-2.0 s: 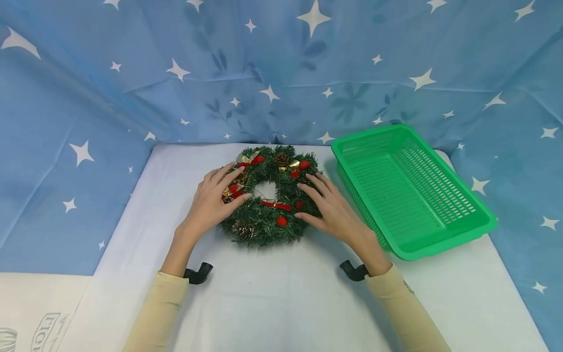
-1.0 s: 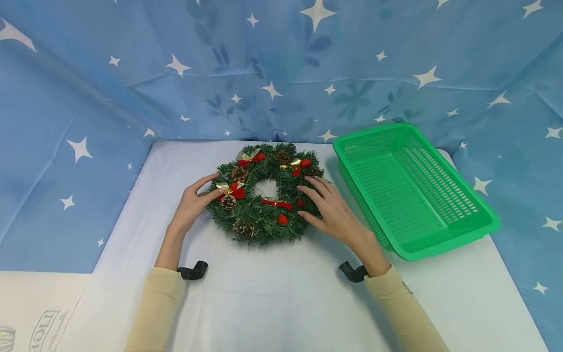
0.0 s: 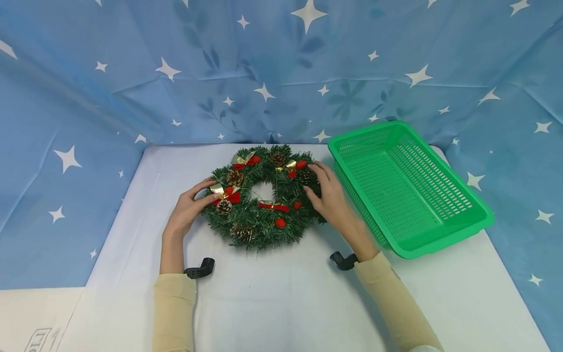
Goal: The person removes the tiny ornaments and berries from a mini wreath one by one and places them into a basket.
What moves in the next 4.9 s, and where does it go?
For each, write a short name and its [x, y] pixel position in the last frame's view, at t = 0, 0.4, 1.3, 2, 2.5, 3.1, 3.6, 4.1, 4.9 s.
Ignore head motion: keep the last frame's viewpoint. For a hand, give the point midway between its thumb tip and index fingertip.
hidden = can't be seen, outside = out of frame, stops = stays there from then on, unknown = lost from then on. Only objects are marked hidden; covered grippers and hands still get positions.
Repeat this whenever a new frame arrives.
small brown pine cone: [307, 177] [311, 174] [311, 176] [316, 173] [320, 169] [324, 164] [328, 159] [334, 156] [343, 151]
right hand: [311, 176] [311, 170] [311, 174] [315, 172] [320, 168] [326, 163] [332, 157] [337, 154] [346, 148]

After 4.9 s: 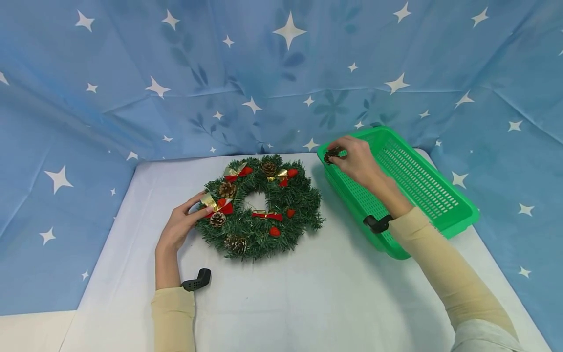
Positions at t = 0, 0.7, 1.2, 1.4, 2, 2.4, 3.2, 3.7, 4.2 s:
small brown pine cone: [331, 156] [336, 153] [341, 153] [343, 153] [344, 156] [342, 160] [339, 165] stops
right hand: [334, 154] [339, 151] [344, 152] [346, 152] [346, 155] [343, 160] [341, 169] stops

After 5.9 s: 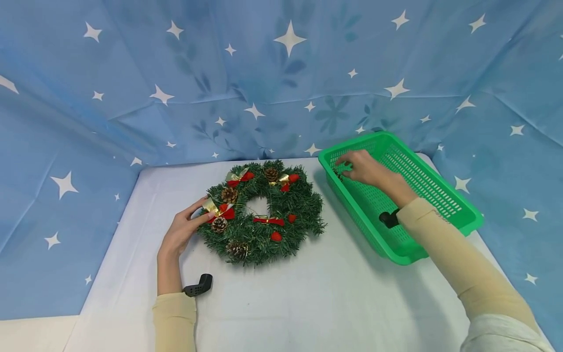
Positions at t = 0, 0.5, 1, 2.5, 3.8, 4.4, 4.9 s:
right hand: [343, 170] [337, 166] [327, 163] [293, 167] [275, 172] stops

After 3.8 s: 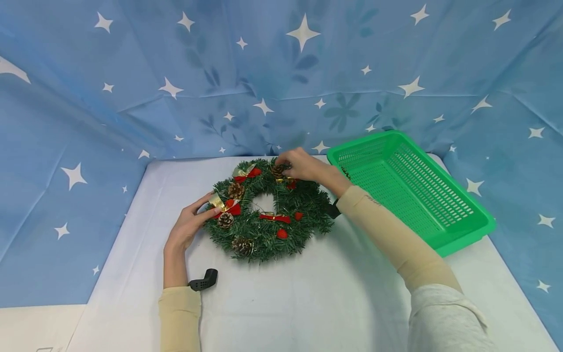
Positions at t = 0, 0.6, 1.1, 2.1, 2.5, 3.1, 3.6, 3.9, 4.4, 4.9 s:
small brown pine cone: [280, 169] [279, 168] [279, 167] [282, 163] [285, 160] [293, 158] [303, 155] [311, 154] [320, 152] [329, 150]
right hand: [283, 169] [280, 171] [279, 171] [283, 167] [287, 164] [295, 159] [304, 156] [311, 157] [321, 154] [331, 153]

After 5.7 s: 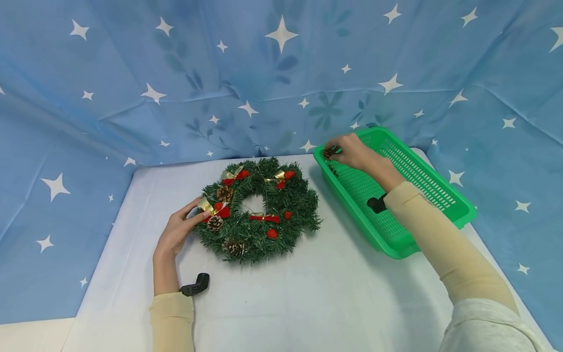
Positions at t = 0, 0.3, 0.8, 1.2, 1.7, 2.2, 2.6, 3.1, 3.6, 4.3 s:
small brown pine cone: [329, 154] [333, 157] [339, 159] [339, 161] [339, 162] [339, 165] stops
right hand: [332, 156] [336, 158] [340, 161] [342, 164] [341, 164] [342, 168] [341, 167] [343, 165] [340, 162] [332, 157]

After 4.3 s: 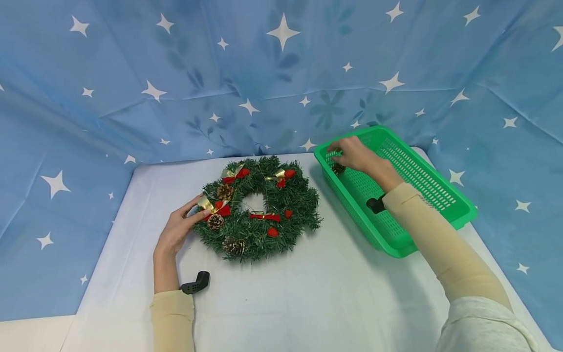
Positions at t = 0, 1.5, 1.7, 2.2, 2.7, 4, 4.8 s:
right hand: [333, 156] [304, 156] [299, 157] [287, 161] [275, 163] [249, 176] [236, 184]

